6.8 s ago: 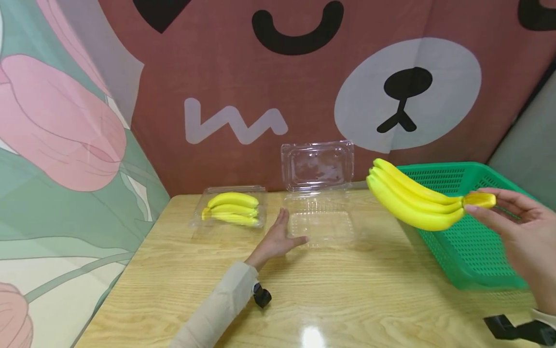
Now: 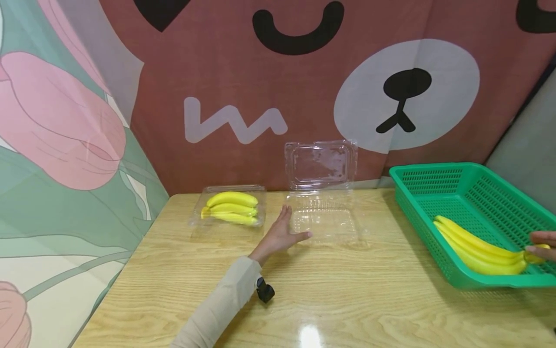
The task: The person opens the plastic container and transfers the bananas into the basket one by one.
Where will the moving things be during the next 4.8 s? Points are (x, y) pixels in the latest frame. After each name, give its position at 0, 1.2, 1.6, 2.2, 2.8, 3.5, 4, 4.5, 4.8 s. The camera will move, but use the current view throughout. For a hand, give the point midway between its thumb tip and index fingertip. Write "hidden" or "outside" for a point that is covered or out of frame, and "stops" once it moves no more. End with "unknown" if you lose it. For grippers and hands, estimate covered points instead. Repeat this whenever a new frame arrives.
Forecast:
left hand: (302, 219) (298, 210) (296, 206) (283, 208) (266, 208) (238, 212) (223, 215) (212, 216) (206, 219)

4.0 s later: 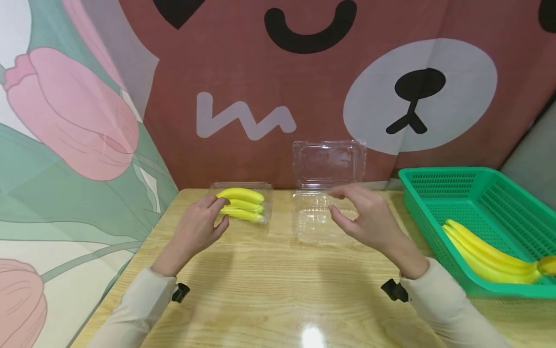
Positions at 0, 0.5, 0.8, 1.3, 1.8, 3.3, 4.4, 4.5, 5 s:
left hand: (229, 210) (218, 211) (213, 214) (207, 215) (203, 221) (204, 216) stops
right hand: (333, 202) (307, 206) (295, 210) (278, 218) (271, 219) (263, 222) stops

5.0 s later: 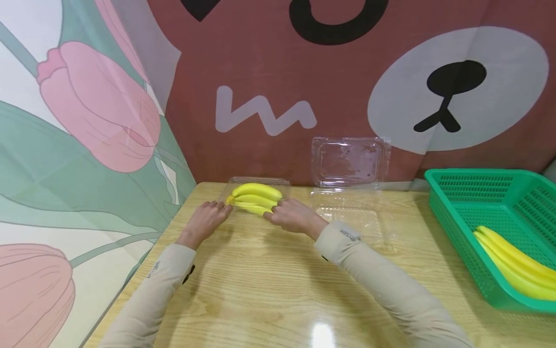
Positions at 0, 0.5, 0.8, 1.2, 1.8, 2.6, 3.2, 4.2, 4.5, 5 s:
clear plastic clamshell container: (255, 198) (256, 199) (257, 200) (258, 201) (259, 201) (261, 203) stops
right hand: (278, 217) (281, 215) (282, 215) (283, 217) (284, 218) (288, 219) (290, 220) (292, 219) stops

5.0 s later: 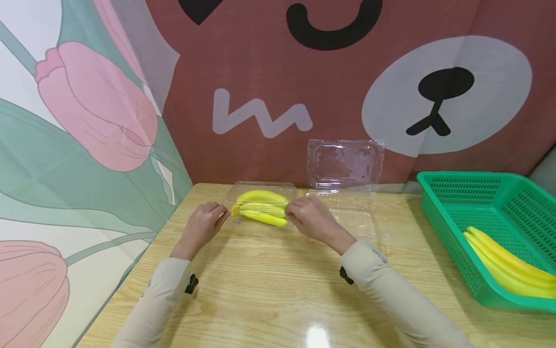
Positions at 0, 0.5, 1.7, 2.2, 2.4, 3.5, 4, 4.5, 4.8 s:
left hand: (230, 214) (230, 210) (225, 197) (226, 192) (227, 190) (223, 177) (224, 173) (224, 167) (227, 172)
right hand: (289, 216) (290, 211) (293, 200) (295, 194) (296, 192) (299, 175) (301, 173) (300, 172) (300, 177)

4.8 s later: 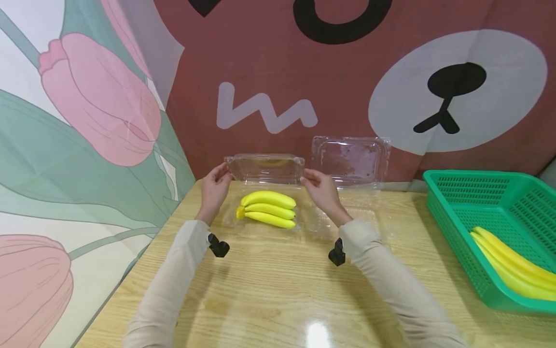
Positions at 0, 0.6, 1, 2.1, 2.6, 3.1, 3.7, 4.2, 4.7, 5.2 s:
left hand: (231, 168) (238, 176) (239, 178) (237, 176) (238, 176) (240, 178) (242, 178) (239, 177) (235, 176) (234, 182)

